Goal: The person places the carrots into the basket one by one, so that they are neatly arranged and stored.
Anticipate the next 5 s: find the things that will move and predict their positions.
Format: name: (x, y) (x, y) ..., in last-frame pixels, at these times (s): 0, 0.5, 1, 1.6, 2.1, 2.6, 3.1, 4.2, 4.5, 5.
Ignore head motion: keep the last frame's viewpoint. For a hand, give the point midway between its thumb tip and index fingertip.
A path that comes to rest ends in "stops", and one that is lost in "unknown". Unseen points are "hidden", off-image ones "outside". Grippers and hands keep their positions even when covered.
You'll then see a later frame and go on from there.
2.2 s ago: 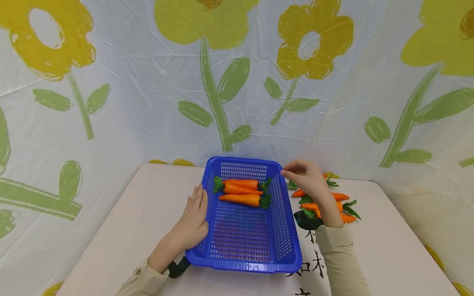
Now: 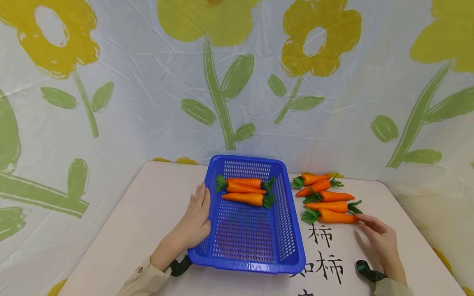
orange carrot with green leaves: (333, 217) (333, 217) (334, 219) (336, 221) (336, 220) (339, 214) (342, 201) (299, 167) (276, 170) (250, 181)

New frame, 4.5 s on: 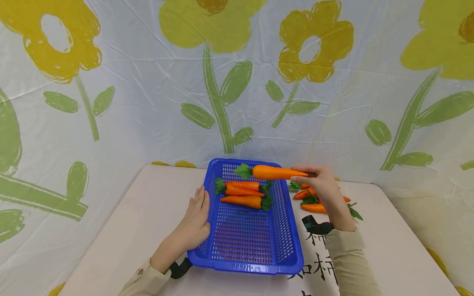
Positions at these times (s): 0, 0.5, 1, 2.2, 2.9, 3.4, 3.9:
orange carrot with green leaves: (274, 173) (248, 184) (240, 197) (242, 209) stops
right hand: (295, 173) (268, 180) (255, 192) (262, 209) (258, 202) (271, 195) (303, 182)

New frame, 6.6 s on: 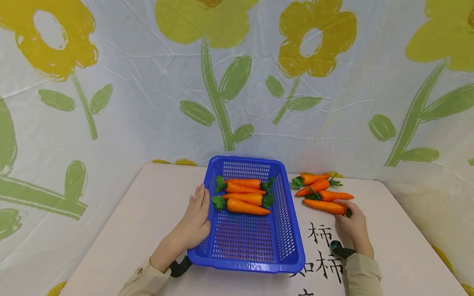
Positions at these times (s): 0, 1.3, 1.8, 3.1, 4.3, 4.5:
orange carrot with dark green leaves: (330, 207) (330, 193) (326, 182) (272, 175) (247, 207) (246, 211)
right hand: (340, 209) (340, 195) (334, 186) (282, 177) (255, 205) (255, 208)

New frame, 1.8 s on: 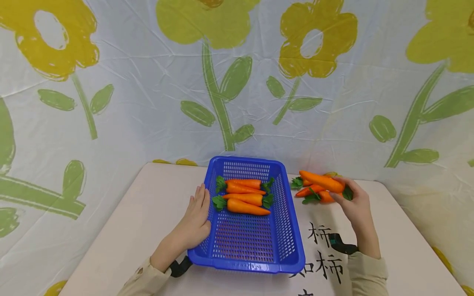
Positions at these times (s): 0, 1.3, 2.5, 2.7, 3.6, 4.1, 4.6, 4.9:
orange carrot with dark green leaves: (326, 183) (272, 175) (247, 207) (247, 211) (246, 218) stops
right hand: (334, 186) (282, 178) (256, 205) (255, 209) (255, 218) (254, 214) (254, 212) (261, 202)

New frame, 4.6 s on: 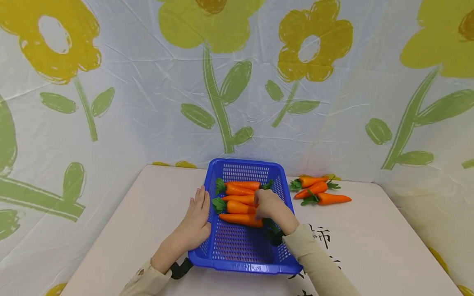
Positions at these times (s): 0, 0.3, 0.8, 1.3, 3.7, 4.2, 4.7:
right hand: (254, 214) (260, 204) (285, 179) (328, 169) (254, 190) unknown

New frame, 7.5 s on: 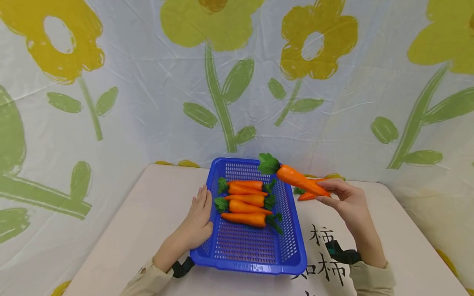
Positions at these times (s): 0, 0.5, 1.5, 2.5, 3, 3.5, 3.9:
glossy red-orange carrot with green leaves: (298, 180) (270, 192) (242, 221) (244, 225) stops
right hand: (320, 190) (293, 196) (260, 217) (263, 222) (265, 228) (263, 226) (266, 218)

